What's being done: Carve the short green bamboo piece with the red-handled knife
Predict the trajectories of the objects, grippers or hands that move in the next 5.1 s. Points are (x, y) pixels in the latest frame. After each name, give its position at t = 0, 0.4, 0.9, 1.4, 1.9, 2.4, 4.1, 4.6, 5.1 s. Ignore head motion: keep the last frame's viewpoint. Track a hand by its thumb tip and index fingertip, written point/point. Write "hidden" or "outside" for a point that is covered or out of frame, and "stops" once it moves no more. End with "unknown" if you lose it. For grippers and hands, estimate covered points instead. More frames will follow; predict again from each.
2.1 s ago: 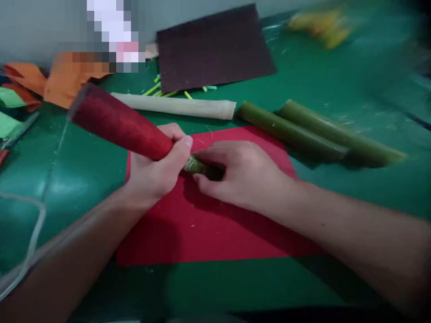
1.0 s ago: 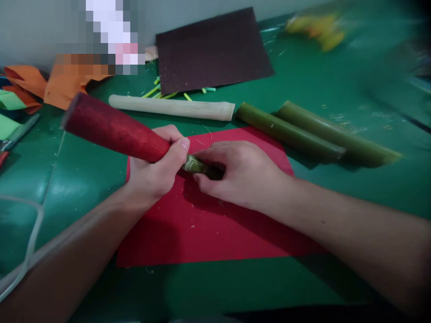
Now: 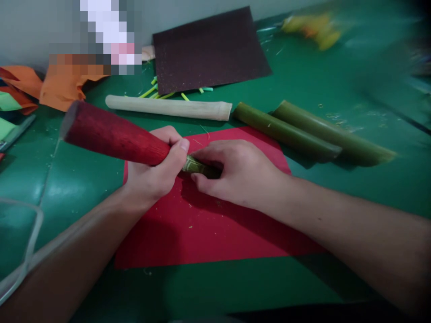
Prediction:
red-handled carving knife: (123, 140) (137, 144) (127, 140) (127, 141) (128, 141) (138, 137) (125, 136) (113, 144) (97, 153)
left hand: (186, 139)/(179, 163) (191, 152)/(180, 173) (188, 146)/(180, 167) (187, 144)/(179, 163) (189, 148)/(179, 168) (190, 151)/(180, 171) (193, 132)/(181, 161) unknown
right hand: (196, 173)/(194, 171) (197, 174)/(196, 173) (197, 173)/(197, 173) (198, 170)/(196, 170) (198, 172)/(196, 173) (199, 171)/(197, 171) (199, 170)/(194, 169) (199, 171)/(198, 167) (206, 170)/(197, 163)

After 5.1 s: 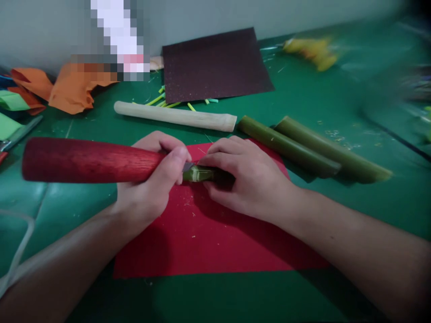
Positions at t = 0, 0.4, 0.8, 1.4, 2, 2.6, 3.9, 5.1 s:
red-handled carving knife: (108, 162) (121, 153) (128, 156) (126, 167) (133, 177) (138, 167) (143, 165) (129, 162)
short green bamboo piece: (196, 174) (199, 176) (201, 172) (200, 192) (197, 191) (194, 188) (194, 192) (191, 192)
left hand: (184, 140)/(189, 165) (188, 138)/(191, 176) (197, 144)/(195, 181) (193, 158)/(194, 178) (194, 168)/(193, 183) (192, 160)/(192, 176) (195, 158)/(193, 174) (180, 172)/(177, 191)
right hand: (208, 180)/(199, 171) (213, 183)/(200, 171) (219, 176)/(202, 163) (216, 176)/(195, 174) (212, 176)/(196, 172) (212, 179)/(196, 173) (177, 232)/(193, 145) (177, 225)/(197, 156)

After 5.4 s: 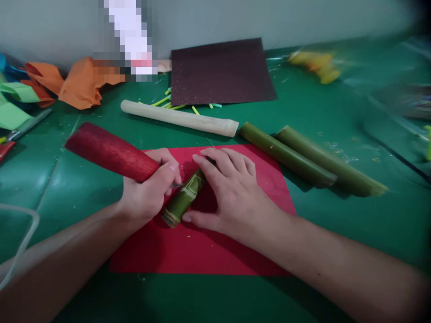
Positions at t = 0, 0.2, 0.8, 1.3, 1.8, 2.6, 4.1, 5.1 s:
red-handled carving knife: (123, 158) (110, 145) (132, 151) (136, 153) (109, 139) (137, 155) (86, 146) (129, 177)
short green bamboo piece: (189, 192) (187, 191) (186, 187) (186, 188) (186, 188) (194, 183) (191, 185) (198, 190)
left hand: (176, 162)/(176, 182) (174, 149)/(173, 168) (188, 144)/(184, 168) (186, 150)/(186, 169) (173, 140)/(171, 163) (185, 157)/(182, 176) (178, 151)/(175, 177) (191, 167)/(191, 184)
right hand: (182, 213)/(194, 160) (186, 201)/(196, 165) (197, 186)/(198, 160) (197, 190)/(193, 160) (197, 190)/(202, 177) (195, 192)/(200, 186) (193, 194)/(197, 183) (192, 199)/(204, 193)

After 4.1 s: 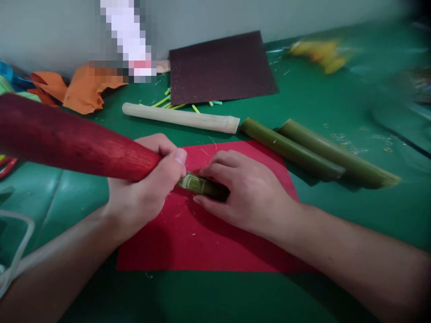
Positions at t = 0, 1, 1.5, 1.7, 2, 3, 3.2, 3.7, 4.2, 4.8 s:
red-handled carving knife: (91, 149) (133, 178) (124, 171) (152, 181) (146, 176) (192, 188) (253, 161) (293, 154) (296, 155) (319, 153)
short green bamboo piece: (194, 184) (201, 189) (193, 180) (204, 180) (199, 180) (199, 180) (199, 180) (199, 180) (210, 184) (208, 177)
left hand: (180, 150)/(178, 176) (194, 166)/(194, 182) (187, 148)/(183, 155) (199, 157)/(193, 159) (197, 154)/(193, 156) (199, 169)/(202, 160) (195, 169)/(200, 152) (181, 150)/(182, 145) (202, 176)/(201, 172) (207, 181)/(205, 175)
right hand: (197, 193)/(201, 181) (196, 198)/(208, 192) (209, 185)/(204, 178) (204, 180)/(203, 170) (213, 161)/(224, 180) (194, 189)/(180, 166) (223, 163)/(219, 145) (231, 149)/(230, 143) (221, 150)/(234, 155) (217, 153)/(232, 160)

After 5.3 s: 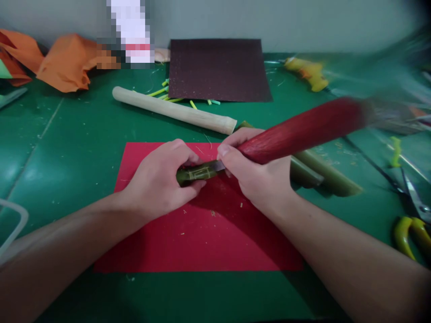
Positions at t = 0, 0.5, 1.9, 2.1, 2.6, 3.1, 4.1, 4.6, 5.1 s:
red-handled carving knife: (291, 137) (281, 139) (283, 148) (284, 144) (281, 145) (282, 143) (282, 143) (281, 150) (282, 151)
right hand: (217, 146)/(226, 158) (214, 148)/(223, 163) (214, 151)/(222, 167) (213, 152)/(220, 167) (213, 149)/(219, 164) stops

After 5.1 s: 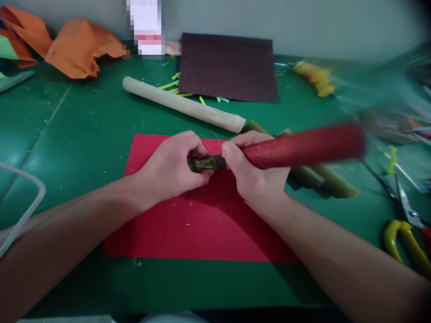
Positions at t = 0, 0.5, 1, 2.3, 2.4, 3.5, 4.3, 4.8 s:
red-handled carving knife: (294, 149) (291, 149) (297, 143) (292, 146) (293, 149) (316, 147) (314, 149) (311, 148)
short green bamboo piece: (207, 163) (209, 164) (211, 164) (210, 163) (210, 163) (217, 164) stops
left hand: (207, 171)/(200, 164) (207, 171)/(200, 164) (208, 170)/(202, 164) (210, 169)/(207, 162) (211, 168)/(207, 161) (211, 169)/(213, 160) stops
right hand: (223, 142)/(228, 156) (224, 140)/(227, 152) (228, 139)/(234, 154) (235, 142)/(238, 153) (234, 143)/(237, 155) (242, 144)/(243, 154) (241, 144)/(241, 153) (238, 143)/(241, 153)

